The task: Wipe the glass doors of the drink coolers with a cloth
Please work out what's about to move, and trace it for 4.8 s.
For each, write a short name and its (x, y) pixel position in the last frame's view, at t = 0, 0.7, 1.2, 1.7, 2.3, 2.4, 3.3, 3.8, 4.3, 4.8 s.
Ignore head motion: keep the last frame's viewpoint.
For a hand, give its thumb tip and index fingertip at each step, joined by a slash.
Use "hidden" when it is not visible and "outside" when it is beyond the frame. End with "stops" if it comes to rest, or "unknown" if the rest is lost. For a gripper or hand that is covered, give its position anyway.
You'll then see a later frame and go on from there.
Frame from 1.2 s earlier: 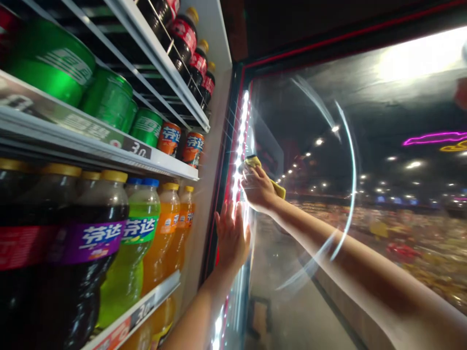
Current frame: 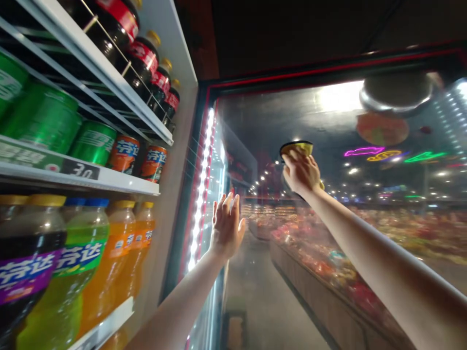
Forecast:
yellow cloth with black trim: (299, 157) (307, 182) (355, 175) (387, 171) (429, 163) (390, 169) (465, 152) outside outside outside
left hand: (239, 217)/(238, 196) (267, 214)/(266, 191) (296, 208)/(296, 185) (312, 210)/(314, 186) (323, 211)/(324, 188) (329, 209)/(332, 186) (394, 213)/(415, 188) (407, 210)/(433, 183) (434, 224)/outside (425, 229)/(451, 200)
right hand: (281, 169)/(277, 159) (296, 191)/(290, 176) (334, 184)/(328, 170) (360, 182)/(352, 166) (399, 173)/(392, 158) (378, 183)/(364, 168) (450, 162)/(433, 148) (466, 147)/(456, 132) outside outside/(441, 197)

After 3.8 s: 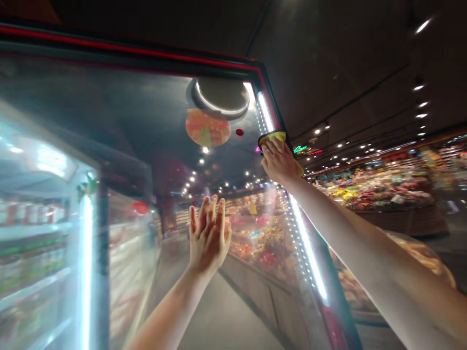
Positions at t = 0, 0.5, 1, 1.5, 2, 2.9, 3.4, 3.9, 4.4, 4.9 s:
yellow cloth with black trim: (276, 147) (294, 198) (266, 200) (261, 188) (269, 201) (226, 215) (185, 233) (150, 247) (110, 261) (48, 289)
left hand: (224, 224)/(225, 199) (235, 236)/(240, 208) (229, 243)/(234, 215) (270, 230)/(267, 200) (281, 231)/(280, 206) (238, 237)/(238, 211) (206, 253)/(202, 226) (174, 269)/(171, 239) (136, 286)/(133, 252) (84, 310)/(79, 273)
right hand: (264, 158)/(261, 146) (286, 213)/(273, 198) (266, 214)/(254, 202) (279, 183)/(262, 173) (294, 201)/(286, 194) (283, 218)/(274, 202) (269, 227)/(257, 212) (247, 243)/(231, 230) (216, 264)/(194, 254) (152, 295)/(118, 287)

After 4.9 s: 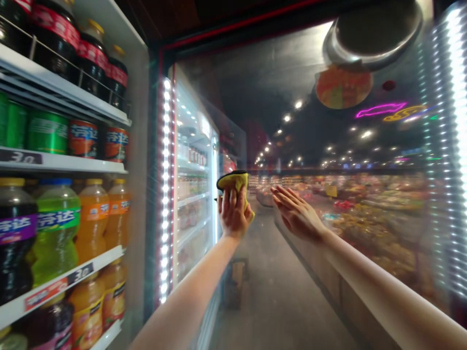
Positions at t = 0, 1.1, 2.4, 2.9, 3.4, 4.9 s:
yellow cloth with black trim: (233, 187) (215, 199) (164, 158) (166, 226) (166, 166) (187, 182)
left hand: (246, 203)/(244, 184) (222, 214)/(222, 196) (177, 173)/(173, 157) (175, 241)/(175, 225) (177, 178)/(174, 163) (200, 191)/(191, 178)
right hand: (283, 209)/(266, 197) (262, 215)/(250, 205) unknown

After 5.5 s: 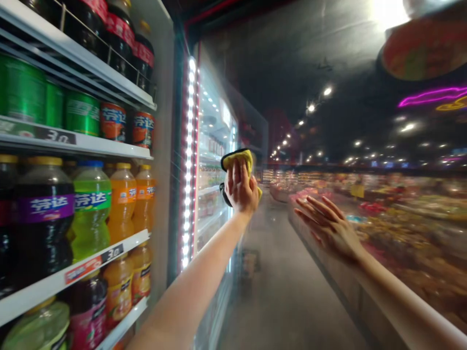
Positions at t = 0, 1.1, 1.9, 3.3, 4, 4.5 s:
yellow cloth with black trim: (238, 165) (284, 168) (319, 226) (352, 164) (458, 213) outside
left hand: (252, 179)/(243, 160) (295, 183)/(295, 162) (319, 245)/(337, 231) (370, 184)/(376, 155) (463, 243)/outside outside
right hand: (310, 223)/(293, 210) (367, 234)/(349, 219) (408, 260)/(384, 248) outside outside outside

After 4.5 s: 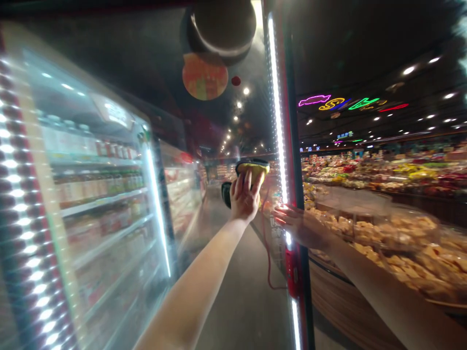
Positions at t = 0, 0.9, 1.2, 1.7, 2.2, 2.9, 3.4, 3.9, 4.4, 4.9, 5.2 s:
yellow cloth with black trim: (250, 175) (281, 197) (292, 160) (295, 211) (284, 217) (269, 223) (255, 219) (234, 218) (218, 225) (195, 232) (149, 232)
left hand: (255, 191)/(261, 174) (278, 213)/(292, 201) (298, 176)/(309, 165) (303, 224)/(315, 220) unknown
right hand: (283, 224)/(273, 223) (324, 206)/(311, 194) (329, 203)/(317, 190) (331, 212)/(317, 201) (315, 216)/(302, 207) (298, 227)/(284, 220) (290, 230)/(275, 223) (264, 234)/(249, 225) (254, 243)/(239, 237) (232, 247)/(218, 242) (224, 257)/(206, 251)

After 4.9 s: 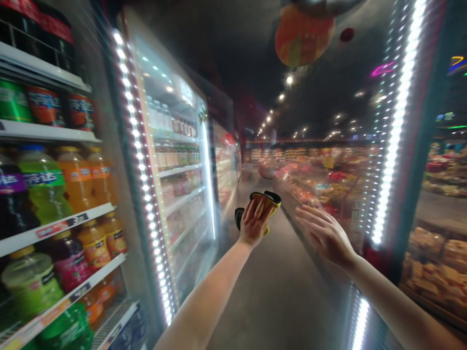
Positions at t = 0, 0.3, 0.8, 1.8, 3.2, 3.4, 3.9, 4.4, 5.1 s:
yellow cloth with black trim: (261, 205) (222, 197) (199, 194) (171, 201) (149, 202) (154, 229) (148, 194) (160, 222) (192, 225)
left hand: (263, 216)/(271, 203) (233, 208)/(231, 193) (212, 205)/(204, 192) (181, 211)/(177, 199) (158, 212)/(157, 200) (161, 235)/(162, 225) (157, 203)/(157, 192) (170, 229)/(162, 218) (194, 234)/(193, 224)
right hand: (309, 228)/(293, 219) (297, 234)/(279, 224) (267, 232)/(250, 220) (222, 224)/(210, 214) (213, 224)/(198, 215) (212, 225)/(198, 215) (215, 225)/(199, 215) (215, 224)/(197, 214) (217, 222)/(202, 213)

